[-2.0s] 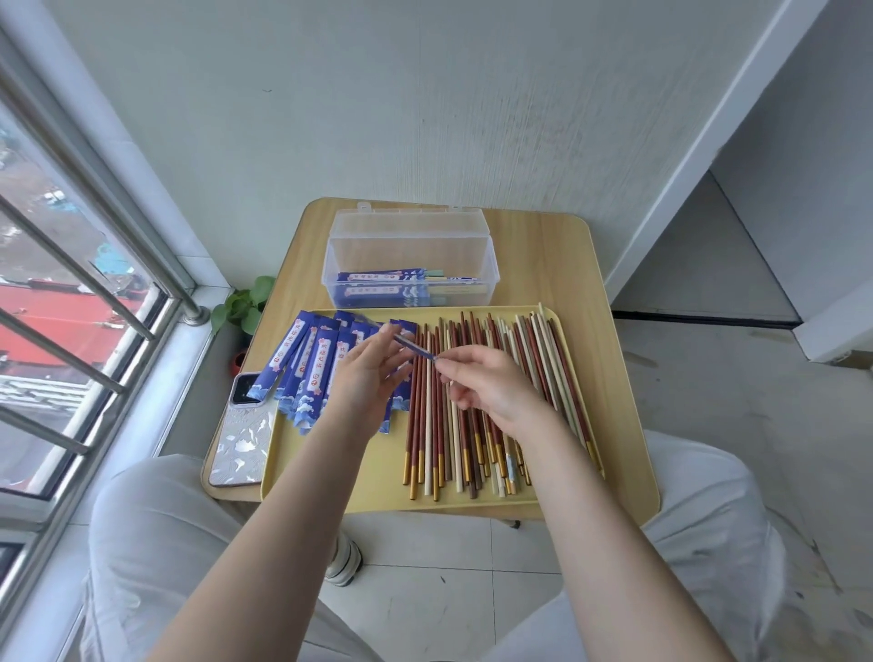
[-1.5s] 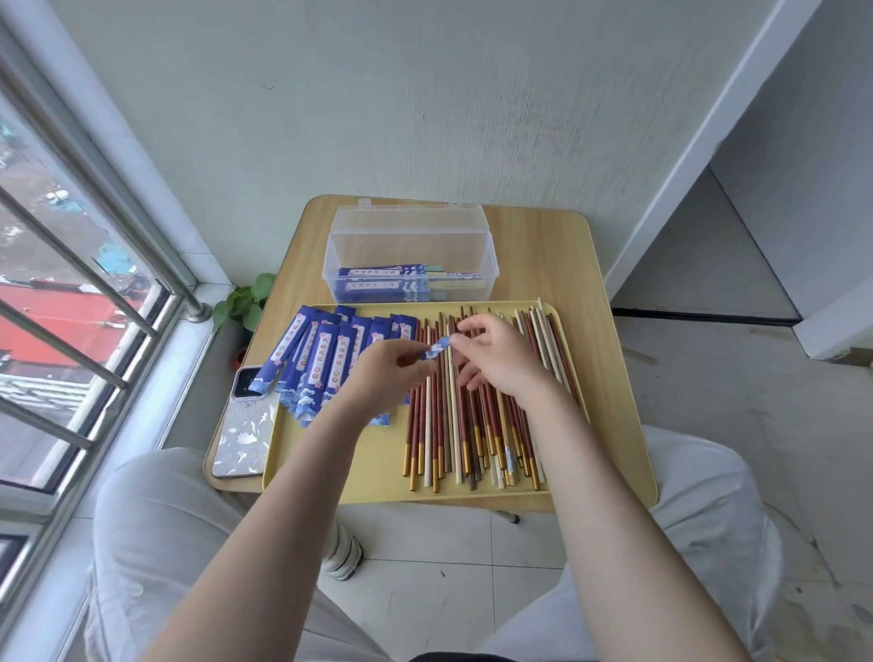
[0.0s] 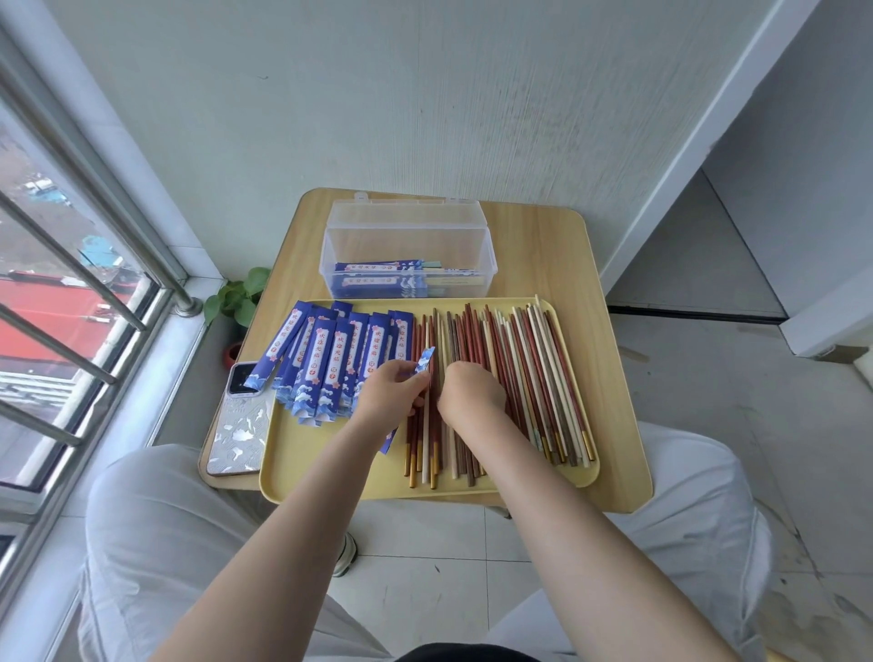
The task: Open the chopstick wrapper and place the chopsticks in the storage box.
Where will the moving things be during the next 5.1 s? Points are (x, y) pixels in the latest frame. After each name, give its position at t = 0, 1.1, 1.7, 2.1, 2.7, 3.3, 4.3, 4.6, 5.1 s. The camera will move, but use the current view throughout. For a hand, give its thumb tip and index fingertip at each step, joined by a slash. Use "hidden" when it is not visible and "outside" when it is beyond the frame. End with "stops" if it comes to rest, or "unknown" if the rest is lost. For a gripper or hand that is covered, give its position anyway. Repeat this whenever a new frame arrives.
blue paper chopstick sleeve: (406, 399) (416, 384) (396, 406) (401, 413) (409, 390) (412, 427) (398, 442) (398, 444) (390, 449)
pale bamboo chopstick: (445, 369) (460, 343) (507, 287) (505, 292) (460, 325) (439, 370) (406, 397) stops
left hand: (423, 369)/(414, 361) (410, 347)/(430, 348) (402, 351)/(422, 392) (413, 367)/(423, 406) (422, 354)/(429, 387) (449, 376)/(445, 391) (412, 379)/(421, 393) (413, 378)/(418, 394) (410, 373)/(411, 390)
right hand: (463, 396)/(459, 385) (461, 354)/(460, 339) (505, 290)/(488, 294) (514, 285)/(494, 294) (461, 317)/(457, 315) (450, 346)/(491, 273) (467, 393)/(461, 377) (437, 410)/(446, 404) (436, 417)/(445, 401)

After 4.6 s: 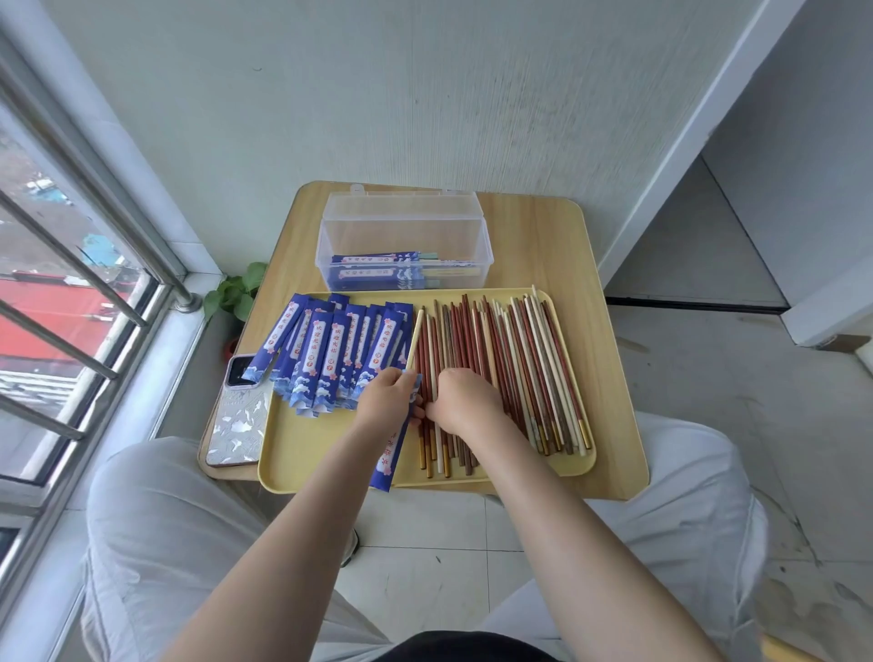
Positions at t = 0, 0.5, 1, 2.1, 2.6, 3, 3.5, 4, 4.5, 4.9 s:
blue paper chopstick sleeve: (396, 434) (387, 438) (383, 438) (401, 421) (402, 418) (396, 394) (406, 326) (408, 242) (383, 255) (384, 256)
pale bamboo chopstick: (404, 389) (401, 388) (395, 386) (418, 376) (421, 373) (419, 349) (426, 301) (440, 232) (414, 255) (418, 256)
pale bamboo chopstick: (435, 392) (433, 392) (438, 393) (497, 280) (497, 283) (424, 341) (430, 301) (441, 233) (415, 258) (420, 259)
left hand: (410, 369)/(415, 385) (407, 363)/(408, 380) (401, 366)/(404, 381) (425, 357)/(436, 375) (429, 356)/(438, 373) (424, 331)/(432, 348) (424, 291)/(435, 312) (406, 220)/(393, 201) (391, 254)/(385, 256) (399, 256)/(389, 260)
right hand: (433, 400)/(443, 394) (432, 407)/(442, 391) (433, 400)/(441, 396) (508, 268)/(497, 274) (507, 270)/(497, 275) (434, 322)/(438, 328) (475, 250)/(469, 235) (514, 221)/(512, 214) (498, 214)/(484, 230) (437, 248)/(442, 272)

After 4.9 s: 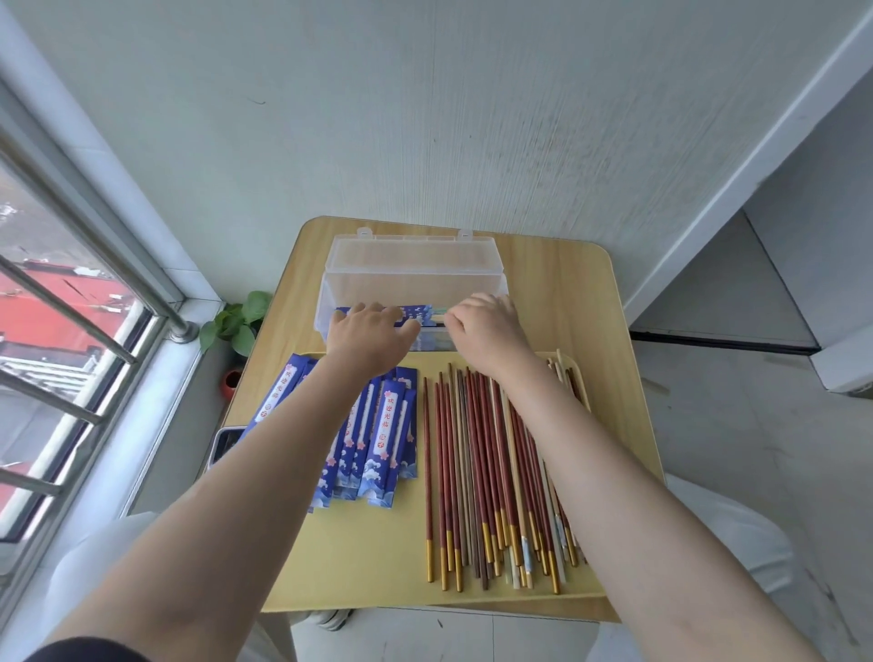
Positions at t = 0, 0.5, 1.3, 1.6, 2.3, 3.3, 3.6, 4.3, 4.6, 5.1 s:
blue paper chopstick sleeve: (385, 442) (385, 442) (405, 406) (433, 429) (410, 482) (407, 478) (399, 478) (405, 461) (413, 465) (406, 513)
dark brown wooden chopstick: hidden hidden hidden hidden (460, 468) (457, 448) (474, 409) (526, 365) (525, 363) (447, 448)
left hand: (409, 318)/(398, 316) (385, 351)/(376, 371) (401, 406)/(394, 404) (411, 403)/(387, 369) (429, 455)/(418, 459) (430, 451)/(416, 453) (428, 465)/(416, 449) (422, 465)/(408, 482) (433, 471)/(413, 489) (447, 437)/(445, 468)
right hand: (453, 311)/(456, 334) (444, 352)/(442, 358) (405, 435)/(426, 408) (443, 415)/(442, 424) (459, 458)/(464, 456) (447, 446)/(463, 466) (470, 412)/(480, 371) (528, 347)/(506, 367) (521, 352)/(503, 368) (491, 372)/(512, 335)

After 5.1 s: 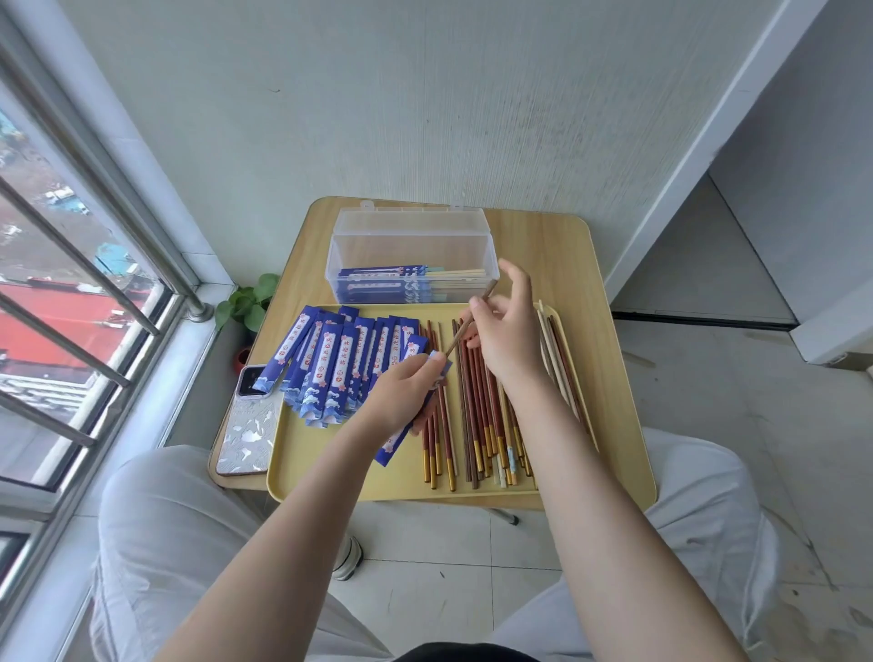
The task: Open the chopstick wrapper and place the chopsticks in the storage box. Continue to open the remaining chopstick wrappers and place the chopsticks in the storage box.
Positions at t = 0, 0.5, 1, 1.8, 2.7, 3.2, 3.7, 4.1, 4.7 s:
blue paper chopstick sleeve: (408, 416) (392, 430) (386, 443) (391, 443) (388, 442) (399, 437) stops
dark brown wooden chopstick: (442, 362) (406, 376) (394, 397) (401, 395) (399, 393) (409, 382) (421, 386) stops
dark brown wooden chopstick: (462, 403) (462, 403) (449, 400) (448, 399) (456, 378) (478, 336) (501, 282) stops
left hand: (442, 353)/(441, 383) (421, 353)/(423, 382) (402, 370)/(413, 389) (410, 370)/(421, 386) (406, 369)/(418, 382) (416, 362)/(432, 373) (430, 367)/(444, 386) (433, 367)/(439, 398) (433, 368)/(441, 390)
right hand: (477, 298)/(494, 268) (463, 354)/(456, 358) (451, 394)/(455, 389) (474, 383)/(469, 380) (449, 371)/(463, 384) (482, 317)/(462, 303) (496, 291)/(476, 303) (499, 286)/(481, 300) (491, 288)/(472, 302)

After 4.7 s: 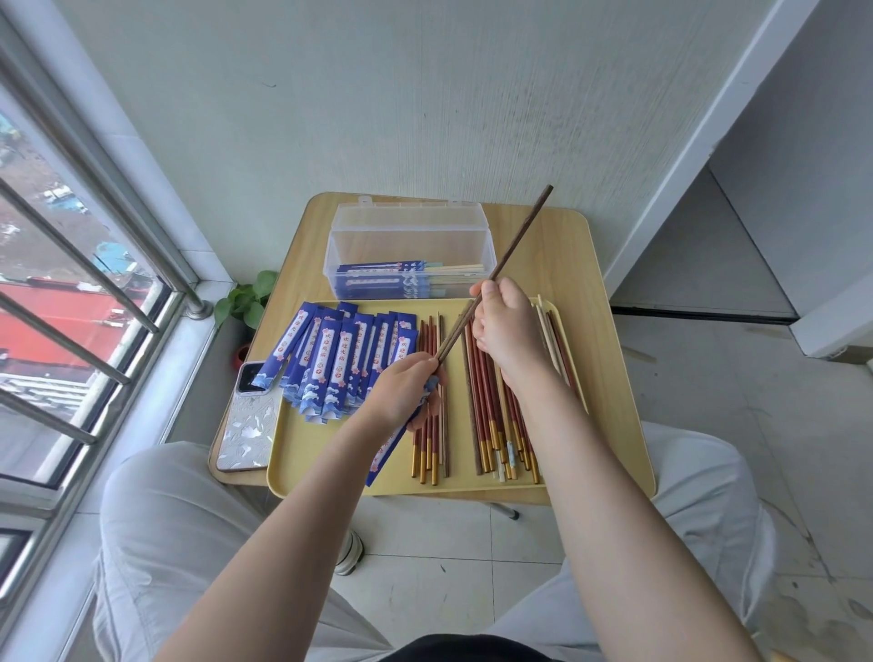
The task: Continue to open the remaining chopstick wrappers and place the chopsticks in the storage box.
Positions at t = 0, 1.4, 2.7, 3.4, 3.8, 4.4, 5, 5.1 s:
blue paper chopstick sleeve: (400, 427) (400, 287) (389, 265) (392, 266) (390, 266) (379, 269) stops
dark brown wooden chopstick: (426, 381) (429, 269) (422, 266) stops
dark brown wooden chopstick: (494, 278) (433, 272) (425, 270) stops
left hand: (432, 363)/(439, 385) (437, 242)/(434, 268) (401, 262)/(395, 264) (391, 254)/(388, 253) (379, 256)/(381, 266) (398, 262)/(399, 262) (392, 251)/(402, 252) (392, 251)/(403, 253)
right hand: (489, 283)/(470, 297) (486, 228)/(483, 227) (474, 237)/(470, 248) (442, 260)/(436, 271) (445, 254)/(434, 257) (478, 258)/(470, 259) (481, 251)/(470, 257) (480, 251)/(469, 257)

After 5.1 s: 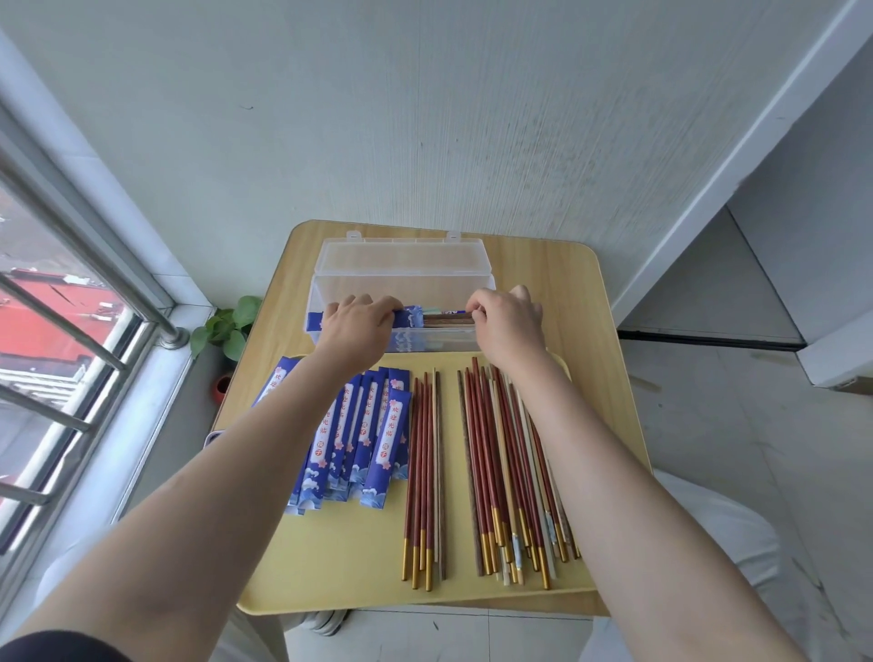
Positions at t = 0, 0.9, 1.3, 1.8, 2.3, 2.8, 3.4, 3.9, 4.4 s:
blue paper chopstick sleeve: (386, 446) (386, 446) (386, 446) (386, 446) (386, 446) (381, 433) (394, 404) (435, 421) (407, 444)
left hand: (384, 304)/(395, 302) (385, 304)/(399, 305) (393, 306)/(394, 301) (376, 335)/(356, 317) (388, 395)/(375, 403) (388, 428)/(379, 413) (383, 408)/(376, 404) (450, 419)/(454, 417) (420, 430)/(429, 436)
right hand: (483, 304)/(471, 309) (482, 323)/(466, 321) (459, 325)/(462, 335) (432, 337)/(426, 325) (417, 403)/(426, 404) (438, 437)/(443, 436) (410, 429)/(423, 414) (449, 423)/(448, 421) (503, 445)/(519, 455)

